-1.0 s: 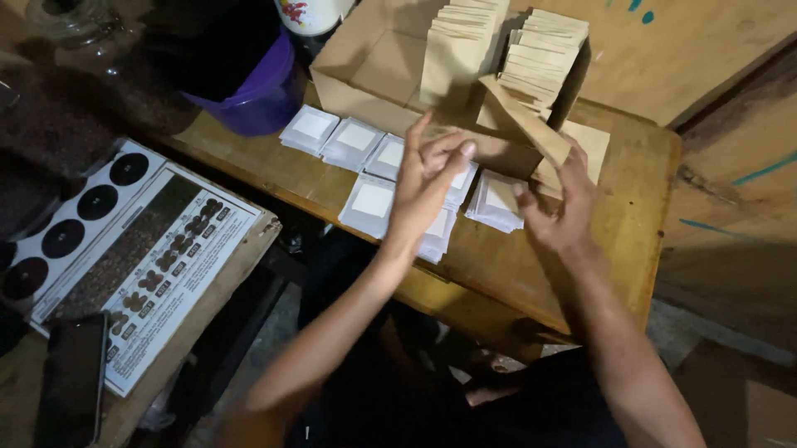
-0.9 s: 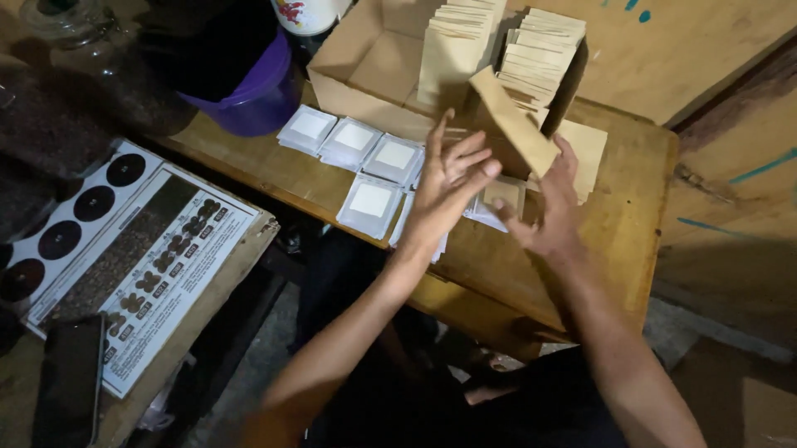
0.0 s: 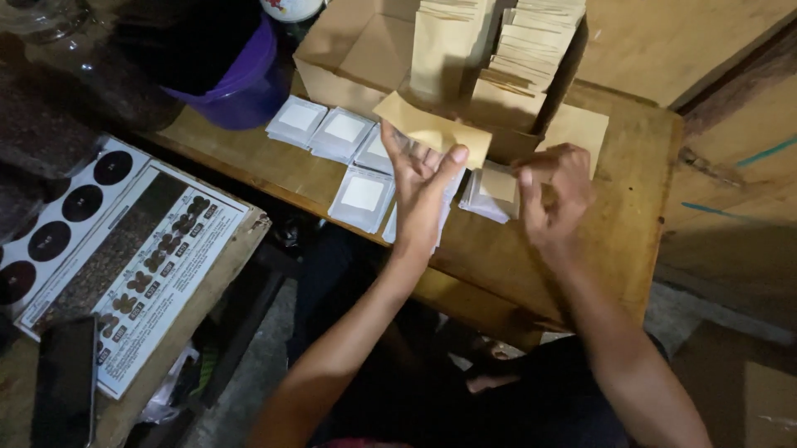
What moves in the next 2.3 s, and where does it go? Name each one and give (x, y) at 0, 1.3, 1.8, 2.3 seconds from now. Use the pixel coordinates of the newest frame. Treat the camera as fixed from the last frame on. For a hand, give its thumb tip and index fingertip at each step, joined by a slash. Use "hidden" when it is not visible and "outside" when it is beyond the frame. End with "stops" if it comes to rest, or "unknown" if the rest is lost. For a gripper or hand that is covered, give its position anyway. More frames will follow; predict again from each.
brown paper envelope: (432, 129) (410, 145) (447, 143) (457, 142)
white square sachet: (496, 187) (512, 154) stops
left hand: (458, 157)/(392, 124) (422, 126)/(360, 129) (460, 119)/(402, 130) (479, 136)/(410, 129)
right hand: (523, 175)/(517, 172) (516, 164)/(544, 150) (513, 165)/(535, 153) (514, 165)/(536, 147)

